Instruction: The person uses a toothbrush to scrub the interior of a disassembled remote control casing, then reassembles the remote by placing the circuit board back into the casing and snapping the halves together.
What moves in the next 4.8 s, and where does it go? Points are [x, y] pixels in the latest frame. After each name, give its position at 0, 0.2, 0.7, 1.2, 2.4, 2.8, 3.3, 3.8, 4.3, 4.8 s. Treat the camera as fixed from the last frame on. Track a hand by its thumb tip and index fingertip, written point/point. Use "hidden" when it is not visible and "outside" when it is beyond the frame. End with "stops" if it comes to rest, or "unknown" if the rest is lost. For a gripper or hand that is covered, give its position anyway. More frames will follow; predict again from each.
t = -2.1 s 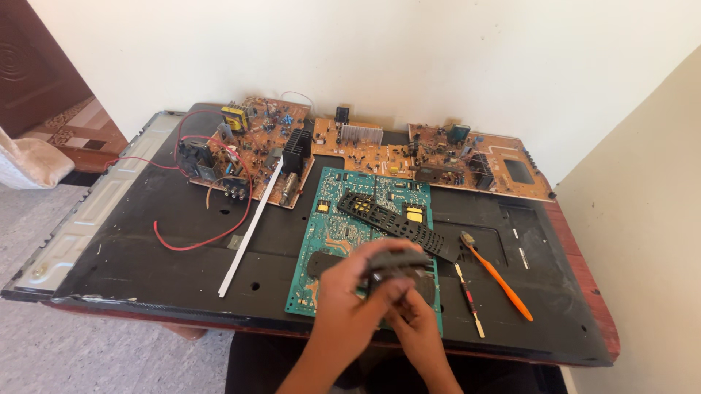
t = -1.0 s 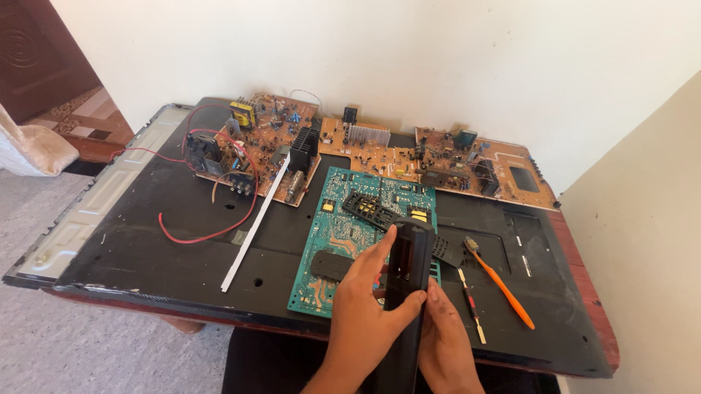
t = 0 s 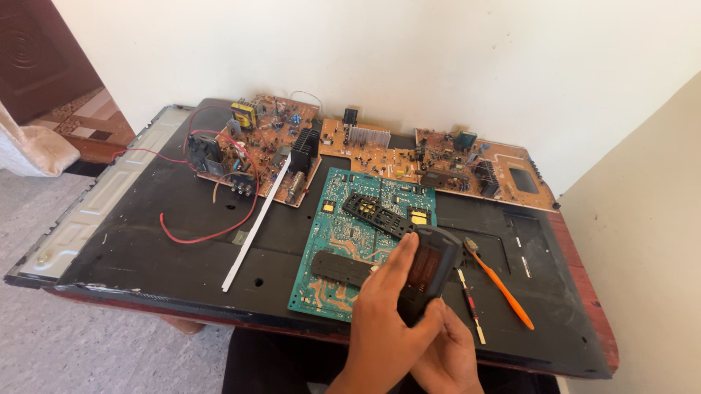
black remote back casing: [425, 274] [410, 279] [379, 307] [376, 307] [375, 307] [374, 308] [378, 304] [358, 272] [357, 268] [361, 258]
green and brown remote circuit board: hidden hidden [391, 302] [400, 309] [382, 307] [376, 306] [378, 301] [358, 269] [358, 265] [381, 263]
left hand: [434, 303]/[408, 232] [428, 293]/[392, 232] [378, 275]/[401, 252] [370, 270]/[385, 246] [380, 270]/[387, 240] [357, 256]/[384, 252] [372, 236]/[376, 235] [316, 230]/[316, 226] [313, 237]/[318, 228] [358, 223]/[339, 207]
right hand: [439, 300]/[412, 285] [426, 300]/[410, 275] [383, 312]/[402, 270] [408, 298]/[405, 273] [386, 311]/[382, 282] [385, 312]/[396, 274] [383, 304]/[374, 306] [415, 304]/[415, 288] [412, 294]/[413, 285] [389, 307]/[387, 280]

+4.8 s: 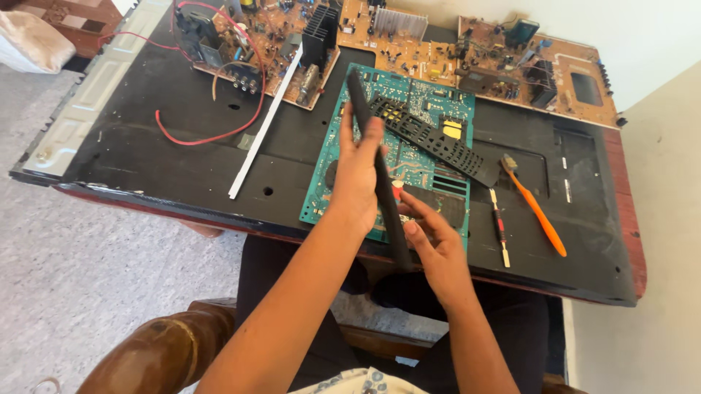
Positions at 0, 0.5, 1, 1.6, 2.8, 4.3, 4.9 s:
black remote back casing: [378, 170] [421, 166] [373, 154] [370, 146] [389, 161] [388, 158] [380, 157]
green and brown remote circuit board: [401, 177] [430, 176] [463, 174] hidden [389, 153] [388, 153] [380, 152]
left hand: [377, 127]/[354, 109] [432, 184]/[429, 129] [353, 106]/[349, 81] [329, 113]/[311, 103] [319, 132]/[327, 119] [330, 132]/[322, 114] [315, 128]/[307, 110]
right hand: [406, 225]/[406, 197] [406, 229]/[376, 217] [461, 205]/[442, 198] [411, 213]/[444, 164] [416, 182]/[413, 151] [445, 167]/[469, 142] [430, 168]/[459, 138]

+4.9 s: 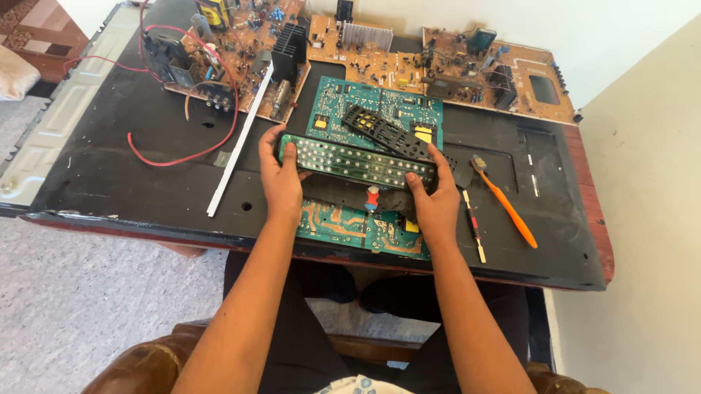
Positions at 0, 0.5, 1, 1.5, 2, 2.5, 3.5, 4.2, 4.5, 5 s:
left hand: [292, 144]/[283, 127] [311, 155]/[286, 129] [299, 154]/[281, 127] [292, 148]/[288, 131] [294, 149]/[285, 133] [300, 154]/[279, 134] [290, 144]/[285, 134] [303, 146]/[279, 124] [303, 159]/[280, 126] [302, 160]/[286, 128]
right hand: [406, 174]/[431, 144] [412, 175]/[432, 149] [418, 177]/[431, 150] [423, 178]/[434, 147] [419, 177]/[430, 161] [417, 184]/[421, 165] [409, 184]/[424, 149] [414, 185]/[420, 180] [406, 189]/[417, 171] [418, 179]/[423, 159]

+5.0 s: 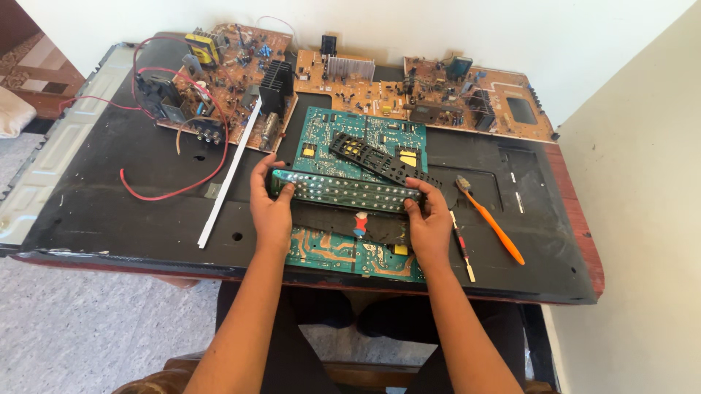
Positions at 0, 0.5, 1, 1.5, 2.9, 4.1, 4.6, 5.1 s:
black remote back casing: [346, 196] [346, 199] [350, 197] [350, 198] [343, 197] [353, 209] [362, 219] [362, 219]
green and brown remote circuit board: [346, 192] [346, 195] [345, 194] [340, 199] [326, 201] [333, 214] [330, 228] [330, 228]
black rubber keypad: [354, 224] [354, 224] [354, 224] [354, 224] [353, 225] [418, 198] [387, 194] [357, 201]
left hand: [293, 186]/[276, 156] [294, 186]/[282, 169] [295, 185]/[290, 176] [298, 185]/[296, 176] [294, 188]/[291, 173] [348, 206]/[331, 178] [355, 235]/[338, 165] [321, 203]/[331, 170]
right hand: [406, 201]/[410, 182] [405, 202]/[412, 196] [400, 201]/[410, 187] [398, 200]/[410, 187] [369, 214]/[369, 215] [424, 205]/[426, 178] [408, 220]/[397, 169] [413, 216]/[410, 181]

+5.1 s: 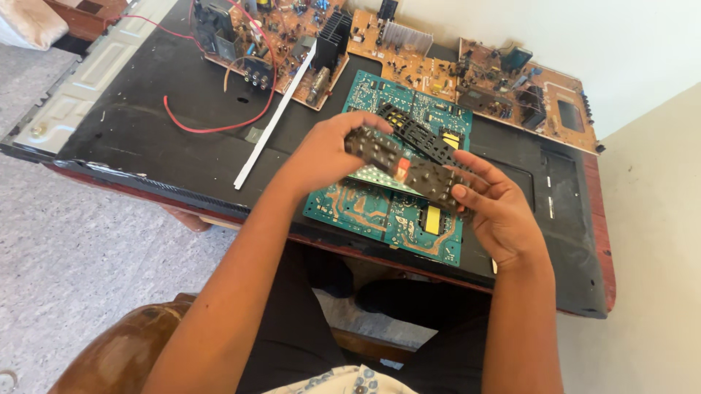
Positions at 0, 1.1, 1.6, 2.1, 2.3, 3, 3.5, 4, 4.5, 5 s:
black remote back casing: [392, 187] [392, 187] [392, 187] [392, 187] [392, 187] [418, 179] [415, 178] [415, 179] [418, 179] [412, 182]
green and brown remote circuit board: [389, 181] [389, 181] [389, 181] [425, 178] [439, 178] [489, 175] [484, 173] [486, 175] [491, 178] hidden
black rubber keypad: [405, 170] [422, 158] [417, 176] [416, 178] [414, 178] [412, 175] [410, 175] [408, 176] stops
left hand: [371, 164]/[387, 132] [357, 141]/[366, 114] [362, 154]/[363, 130] [363, 155]/[367, 133] [362, 156]/[366, 134] [363, 185]/[347, 128] [359, 183]/[330, 120] [359, 182]/[339, 125] [365, 183]/[345, 126] [364, 183]/[346, 127]
right hand: [460, 194]/[460, 160] [492, 168]/[494, 153] [482, 183]/[489, 170] [475, 187]/[481, 175] [471, 188]/[479, 175] [389, 190]/[387, 162] [372, 192]/[372, 163] [370, 193]/[369, 164] [371, 192]/[374, 161] [468, 188]/[484, 185]

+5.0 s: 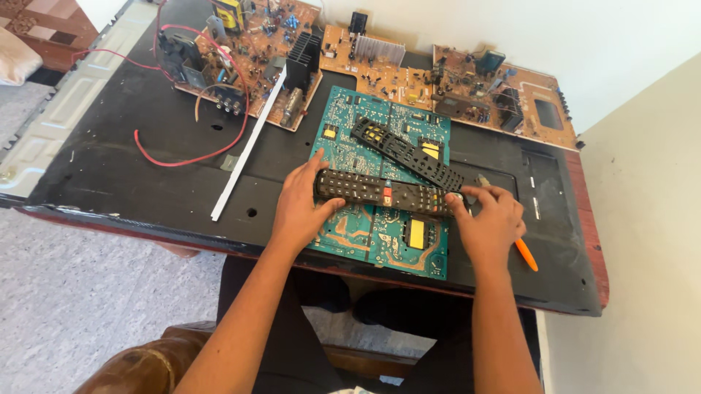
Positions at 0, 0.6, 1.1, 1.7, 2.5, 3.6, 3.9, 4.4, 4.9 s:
black remote back casing: [389, 204] [389, 202] [389, 202] [390, 202] [390, 202] [390, 202] [389, 202] [411, 204] [352, 194]
black rubber keypad: [383, 194] [383, 192] [394, 193] [397, 193] [397, 194] [397, 194] [396, 195] [420, 196] [436, 186]
right hand: [449, 200]/[466, 195] [443, 201]/[449, 195] [458, 199]/[461, 190] [471, 201]/[472, 189] [460, 200]/[468, 199] [466, 202]/[471, 201] [419, 192]/[413, 171] [350, 204]/[329, 188] [362, 190]/[351, 183]

